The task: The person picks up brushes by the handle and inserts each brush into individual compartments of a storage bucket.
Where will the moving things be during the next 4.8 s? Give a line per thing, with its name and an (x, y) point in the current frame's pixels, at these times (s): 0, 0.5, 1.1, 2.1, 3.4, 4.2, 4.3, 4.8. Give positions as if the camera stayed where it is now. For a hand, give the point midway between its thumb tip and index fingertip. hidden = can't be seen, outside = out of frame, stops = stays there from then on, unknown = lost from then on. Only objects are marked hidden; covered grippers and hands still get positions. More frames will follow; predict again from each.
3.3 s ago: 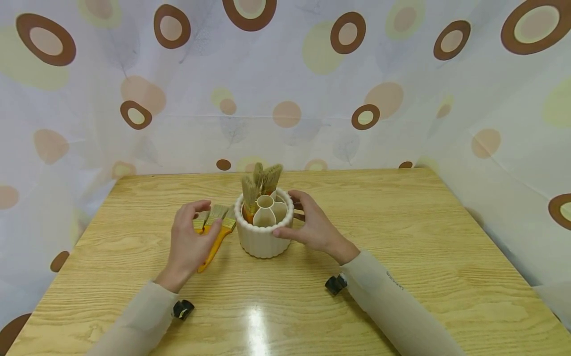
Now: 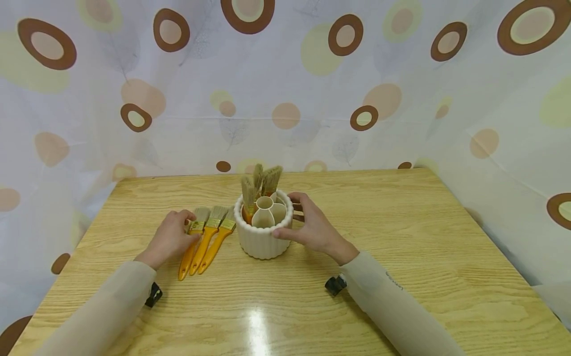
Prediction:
paintbrush with orange handle: (192, 243) (192, 243) (185, 242) (184, 238) stops

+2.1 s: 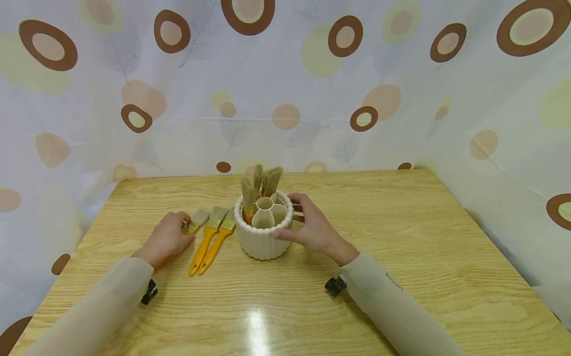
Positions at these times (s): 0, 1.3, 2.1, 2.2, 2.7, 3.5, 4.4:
paintbrush with orange handle: (184, 238) (184, 238) (183, 238) (183, 238) (183, 237) (187, 229) (198, 226)
left hand: (203, 226) (200, 226) (200, 226) (200, 226) (198, 224) (206, 219) (217, 216)

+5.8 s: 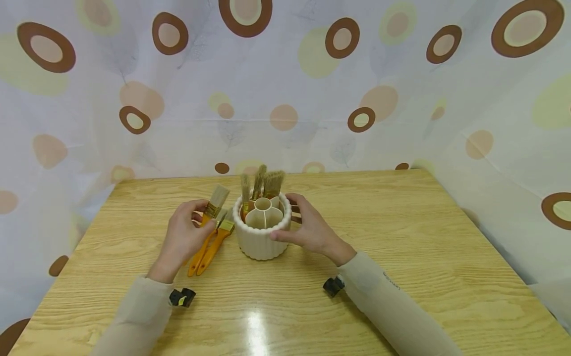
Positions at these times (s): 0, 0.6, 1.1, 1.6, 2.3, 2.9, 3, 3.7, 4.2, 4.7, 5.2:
paintbrush with orange handle: (204, 222) (206, 221) (208, 220) (210, 219) (213, 216) (217, 216) (219, 214) (226, 206) (231, 199) (235, 192) (240, 184)
left hand: (222, 211) (223, 210) (225, 209) (227, 208) (229, 206) (233, 204) (234, 203) (240, 195) (242, 188) (246, 182) (249, 177)

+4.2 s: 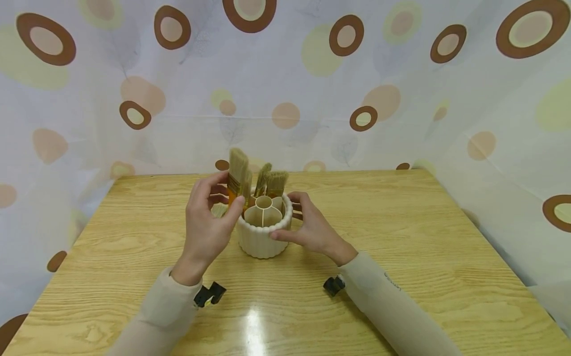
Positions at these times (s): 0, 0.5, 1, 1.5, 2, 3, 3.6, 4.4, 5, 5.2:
paintbrush with orange handle: (233, 197) (237, 190) (242, 182) (248, 184) (250, 192) (251, 202) (251, 204) (251, 211) stops
left hand: (245, 186) (248, 180) (252, 175) (257, 176) (258, 184) (261, 195) (261, 201) (262, 205) stops

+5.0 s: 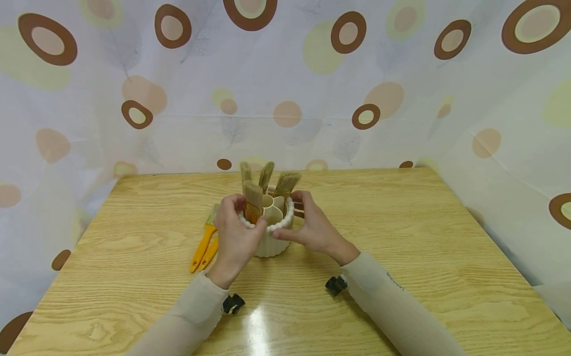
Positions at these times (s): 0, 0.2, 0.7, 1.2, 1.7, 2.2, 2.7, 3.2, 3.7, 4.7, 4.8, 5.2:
left hand: (264, 207) (264, 207) (263, 207) (250, 209) (240, 211) (229, 208) (228, 211) (225, 212) (222, 212) (223, 217) stops

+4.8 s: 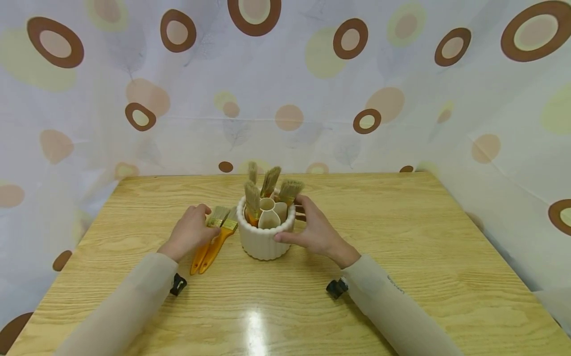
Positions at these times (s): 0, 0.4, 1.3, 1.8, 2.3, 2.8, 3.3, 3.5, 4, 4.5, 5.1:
paintbrush with orange handle: (206, 240) (206, 240) (207, 239) (204, 238) (202, 237) (201, 236) (200, 236) (199, 236) (196, 235) (196, 229) (200, 219)
left hand: (224, 219) (225, 221) (225, 222) (223, 221) (223, 222) (222, 222) (221, 223) (220, 224) (216, 222) (216, 218) (216, 207)

